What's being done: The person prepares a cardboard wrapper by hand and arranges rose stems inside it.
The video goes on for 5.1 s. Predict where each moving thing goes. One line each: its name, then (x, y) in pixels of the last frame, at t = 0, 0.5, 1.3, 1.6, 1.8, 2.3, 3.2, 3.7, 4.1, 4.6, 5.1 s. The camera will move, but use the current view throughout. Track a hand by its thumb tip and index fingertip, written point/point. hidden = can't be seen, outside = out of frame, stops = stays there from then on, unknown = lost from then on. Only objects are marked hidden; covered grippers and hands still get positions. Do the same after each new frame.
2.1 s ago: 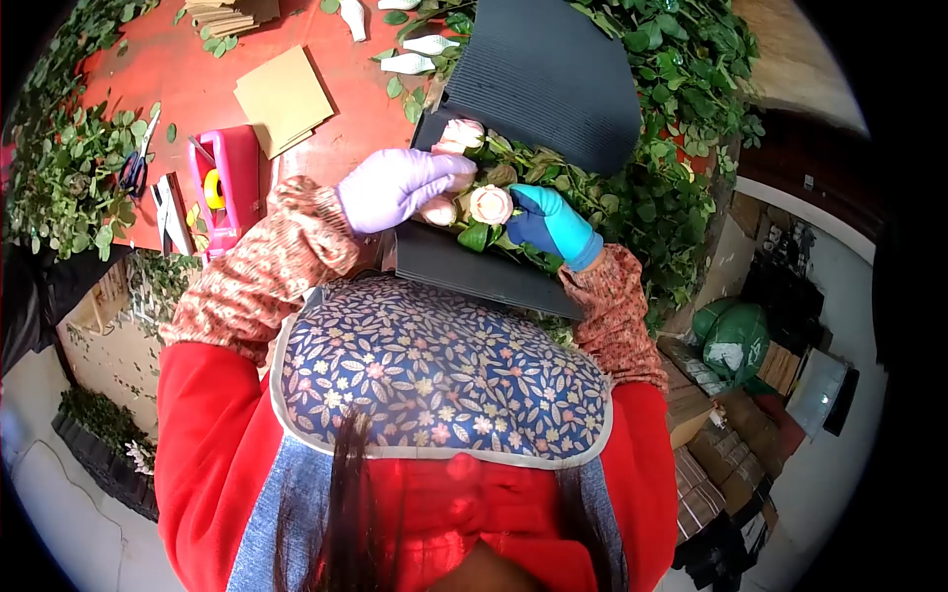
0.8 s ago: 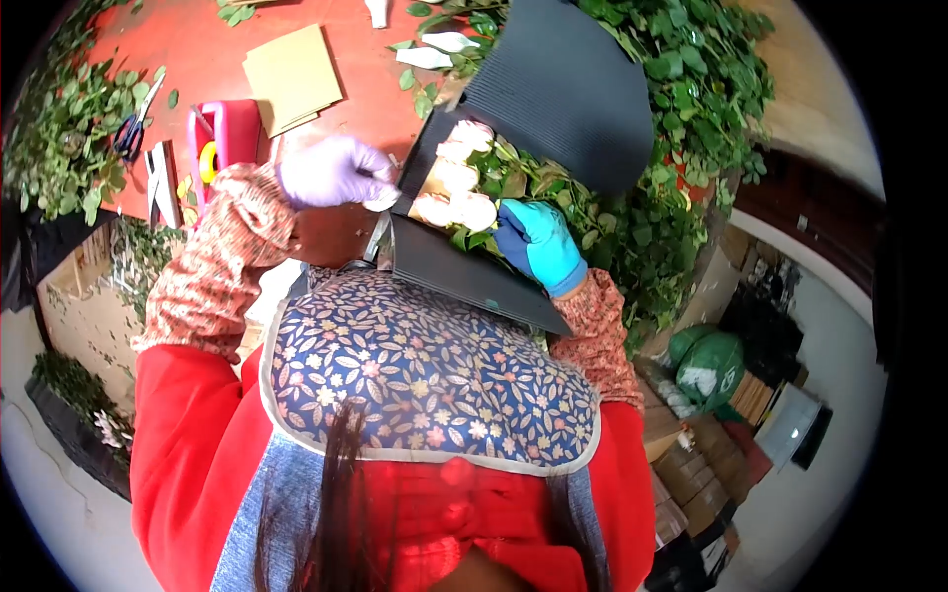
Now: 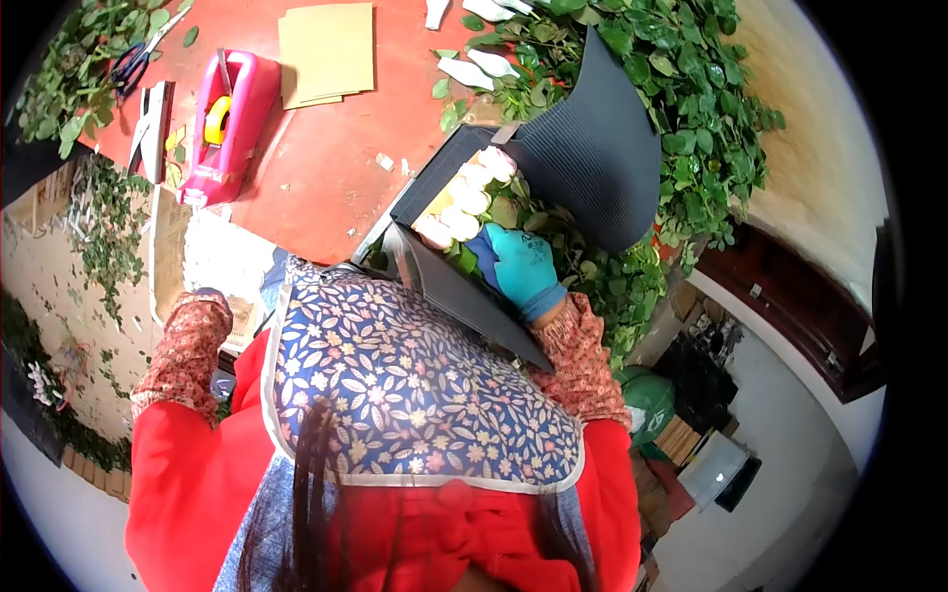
left hand: (229, 289)/(220, 276) (433, 229)/(453, 230) (472, 253)/(500, 246) (460, 252)/(480, 244) (451, 253)/(473, 225) (452, 219)/(466, 201) (444, 249)/(471, 250) (461, 252)/(464, 244) (457, 257)/(483, 232) (457, 247)/(484, 229) (448, 240)/(477, 227)
right hand: (476, 245)/(486, 241) (478, 240)/(490, 244) (479, 255)/(474, 241) (479, 251)/(475, 244) (483, 250)/(481, 244) (471, 271)/(476, 263) (476, 259)/(483, 258) (484, 237)/(485, 231) (484, 246)/(483, 242) (493, 232)/(492, 223) (508, 216)/(510, 206)

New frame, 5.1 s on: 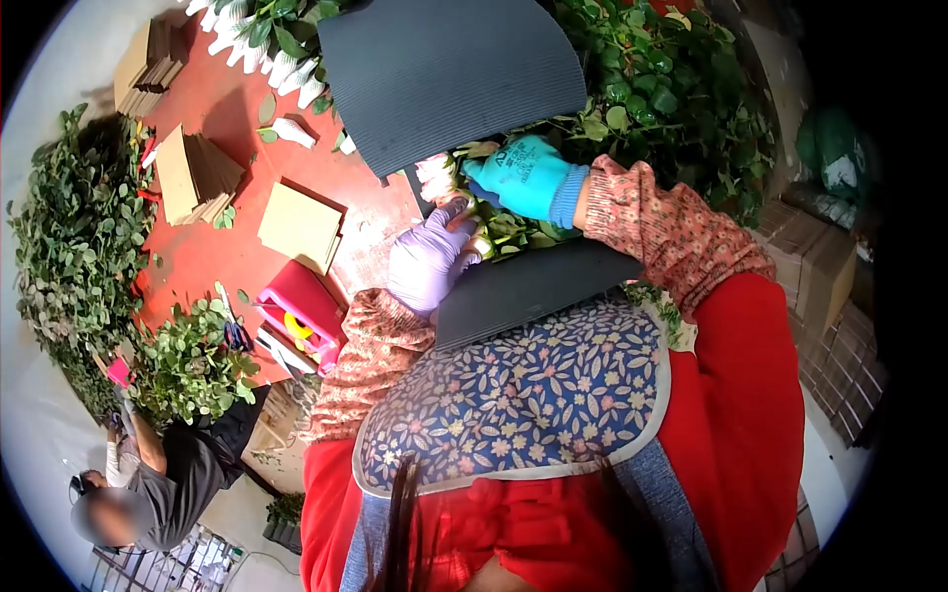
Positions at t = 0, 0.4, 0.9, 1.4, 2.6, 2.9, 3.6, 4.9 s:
left hand: (468, 253)/(473, 223) (472, 254)/(475, 221) (464, 252)/(457, 195) (462, 249)/(452, 201) (422, 239)/(411, 204) (455, 237)/(458, 206) (459, 236)/(454, 201) (452, 233)/(448, 176)
right hand: (489, 182)/(484, 172) (489, 181)/(482, 172) (484, 184)/(482, 172) (486, 176)/(472, 146) (476, 178)/(462, 145) (478, 180)/(465, 159) (486, 179)/(489, 169) (482, 177)/(475, 163)

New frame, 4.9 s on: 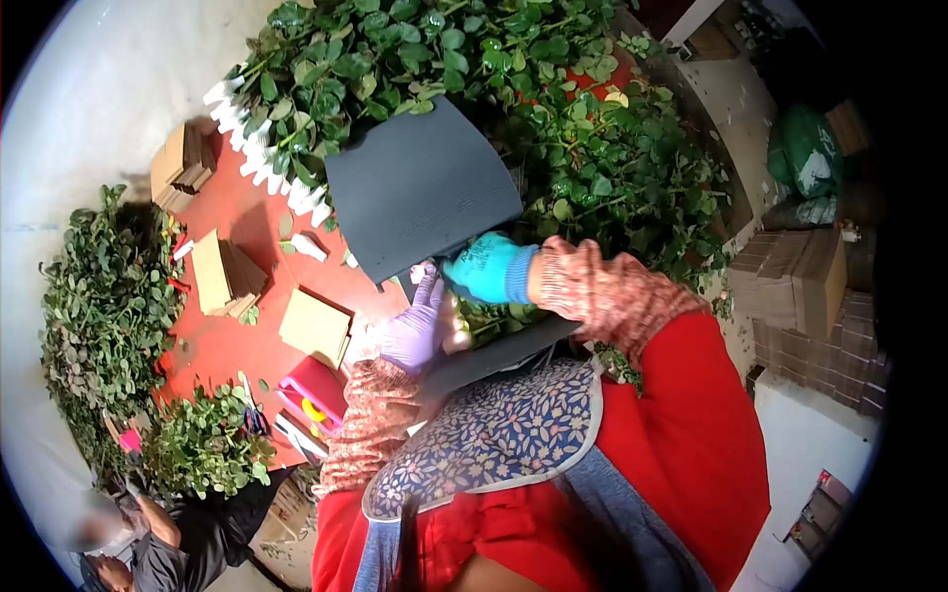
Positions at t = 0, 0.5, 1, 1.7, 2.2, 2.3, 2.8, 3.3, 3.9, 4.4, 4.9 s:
black corrugated wrapper sheet: (449, 244) (412, 225) (470, 300) (469, 304) (482, 284) (473, 285) (480, 286) (484, 289) (467, 285) (468, 281) (449, 274)
brown cardboard piece: (315, 326) (315, 326) (315, 326) (321, 323) (444, 294) (443, 293) (434, 304) (437, 305) (432, 294) stops
left hand: (442, 329)/(435, 282) (425, 322)/(424, 273) (413, 336)/(413, 300) (291, 328)/(285, 320) (429, 312)/(426, 305) (432, 312)/(426, 310) (445, 341)/(419, 331) (439, 337)/(400, 294) (445, 331)/(402, 281) (449, 333)/(403, 280) (442, 330)/(411, 273)
right hand: (462, 281)/(455, 270) (522, 104)/(492, 53) (441, 302)/(427, 273) (462, 317)/(434, 282) (475, 313)/(451, 295) (479, 322)/(469, 298) (445, 327)/(410, 289) (446, 322)/(407, 284) (452, 362)/(436, 322) (494, 356)/(477, 332) (453, 137)/(448, 128)

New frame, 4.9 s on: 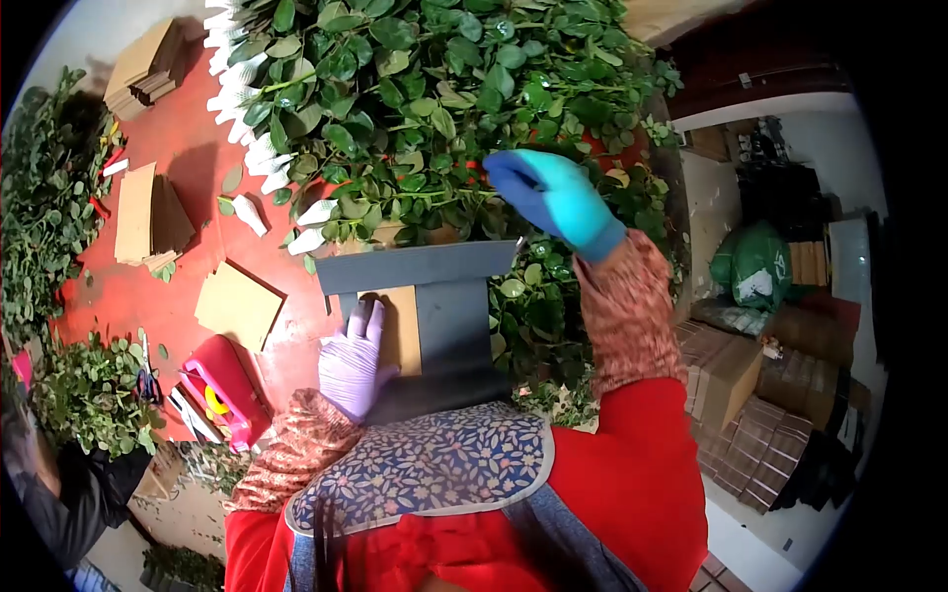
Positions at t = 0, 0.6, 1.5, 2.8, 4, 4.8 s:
rose stem with white bud sleeve: (422, 195) (389, 172) (476, 353) (445, 399) stops
rose stem with white bud sleeve: (393, 226) (393, 226) (393, 226) (462, 343) (473, 336) (473, 336)
rose stem with white bud sleeve: hidden hidden (356, 181) (356, 181) (356, 181) (394, 172)
left hand: (388, 368)/(373, 300) (387, 365)/(387, 315) (397, 381)/(384, 317) (387, 381)/(358, 302) (394, 385)/(395, 361) (391, 382)/(393, 360)
right hand: (497, 181)/(491, 163) (533, 198)/(513, 166) (553, 353)/(531, 343) (540, 332)/(534, 323) (427, 162)/(410, 143) (440, 170)/(429, 156)

